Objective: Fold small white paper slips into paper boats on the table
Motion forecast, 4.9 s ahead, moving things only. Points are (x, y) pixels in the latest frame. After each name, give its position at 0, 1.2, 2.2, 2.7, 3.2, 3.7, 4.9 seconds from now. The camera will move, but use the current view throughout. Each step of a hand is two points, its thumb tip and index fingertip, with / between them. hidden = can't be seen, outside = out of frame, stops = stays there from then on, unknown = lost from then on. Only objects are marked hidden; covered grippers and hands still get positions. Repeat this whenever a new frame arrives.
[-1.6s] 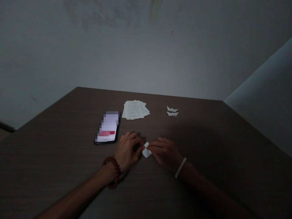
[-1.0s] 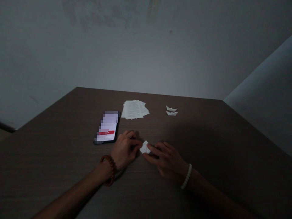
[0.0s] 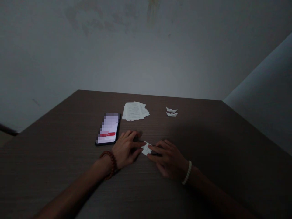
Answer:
left hand: (142, 149)/(147, 144) (143, 149)/(145, 146) (146, 151)/(146, 152) (142, 149)/(147, 151) (143, 151)/(146, 151) (145, 153)/(145, 153) (144, 156)/(149, 153)
right hand: (157, 162)/(147, 157) (151, 153)/(151, 146) (150, 151)/(151, 151) (153, 149)/(153, 151) (156, 148)/(152, 151) (156, 150)/(154, 150) (156, 150)/(155, 149)

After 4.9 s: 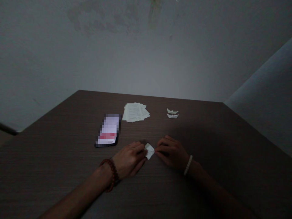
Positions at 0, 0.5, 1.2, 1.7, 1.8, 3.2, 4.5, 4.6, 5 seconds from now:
left hand: (145, 159)/(149, 156) (146, 155)/(145, 159) (145, 157)/(145, 160) (145, 156)/(147, 157) (145, 157)/(147, 158) (142, 158)/(142, 159) stops
right hand: (157, 152)/(156, 152) (157, 151)/(156, 153) (160, 159)/(150, 155) (160, 152)/(156, 149) (158, 151)/(155, 149) (157, 159)/(150, 153) (157, 160)/(148, 153) (158, 159)/(150, 154) (158, 156)/(154, 154)

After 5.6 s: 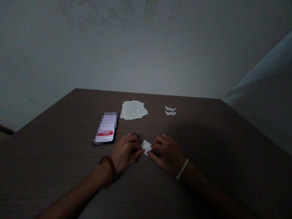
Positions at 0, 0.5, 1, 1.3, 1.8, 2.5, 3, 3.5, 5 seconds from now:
left hand: (144, 150)/(140, 152) (143, 150)/(143, 153) (142, 152)/(142, 155) (142, 153)/(143, 154) (145, 152)/(143, 153) (145, 152)/(142, 150) (141, 147)/(141, 146) (140, 149)/(142, 152) (142, 149)/(139, 153)
right hand: (149, 153)/(152, 150) (149, 155)/(146, 153) (149, 156)/(145, 156) (152, 156)/(145, 156) (154, 153)/(151, 152) (150, 154)/(151, 148) (151, 149)/(152, 150) (151, 150)/(151, 151) (152, 149)/(153, 150)

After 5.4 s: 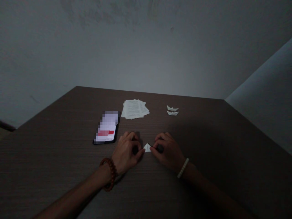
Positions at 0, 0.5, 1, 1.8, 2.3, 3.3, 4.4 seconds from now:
left hand: (144, 150)/(140, 153) (143, 149)/(146, 142) (140, 149)/(147, 145) (146, 149)/(141, 151) (144, 147)/(142, 149) (143, 149)/(147, 145) (140, 146)/(148, 144)
right hand: (152, 148)/(155, 150) (152, 148)/(154, 149) (152, 148)/(155, 150) (151, 149)/(154, 150) (153, 149)/(154, 149) (158, 158)/(150, 160) (160, 158)/(152, 155)

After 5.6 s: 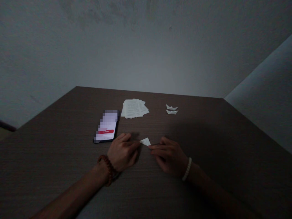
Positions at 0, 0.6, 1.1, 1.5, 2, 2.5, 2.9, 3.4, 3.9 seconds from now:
left hand: (136, 149)/(141, 146) (139, 153)/(149, 145) (139, 153)/(148, 143) (139, 154)/(148, 145) (143, 146)/(145, 146) (143, 145)/(144, 143) (143, 146)/(143, 147) (145, 144)/(149, 142) (145, 145)/(150, 141)
right hand: (158, 156)/(152, 156) (157, 156)/(152, 157) (157, 151)/(153, 151) (156, 150)/(149, 143) (151, 149)/(150, 142) (151, 148)/(149, 144) (151, 145)/(150, 145) (152, 144)/(149, 139) (151, 144)/(149, 140)

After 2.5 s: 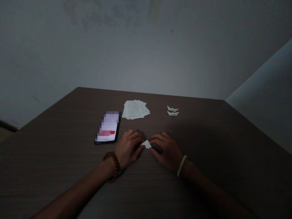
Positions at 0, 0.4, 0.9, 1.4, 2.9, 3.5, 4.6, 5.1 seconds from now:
left hand: (144, 146)/(145, 144) (143, 146)/(144, 148) (146, 145)/(149, 143) (146, 146)/(151, 141) (146, 145)/(151, 142) (146, 145)/(151, 142) (145, 148)/(147, 147) (145, 150)/(147, 150)

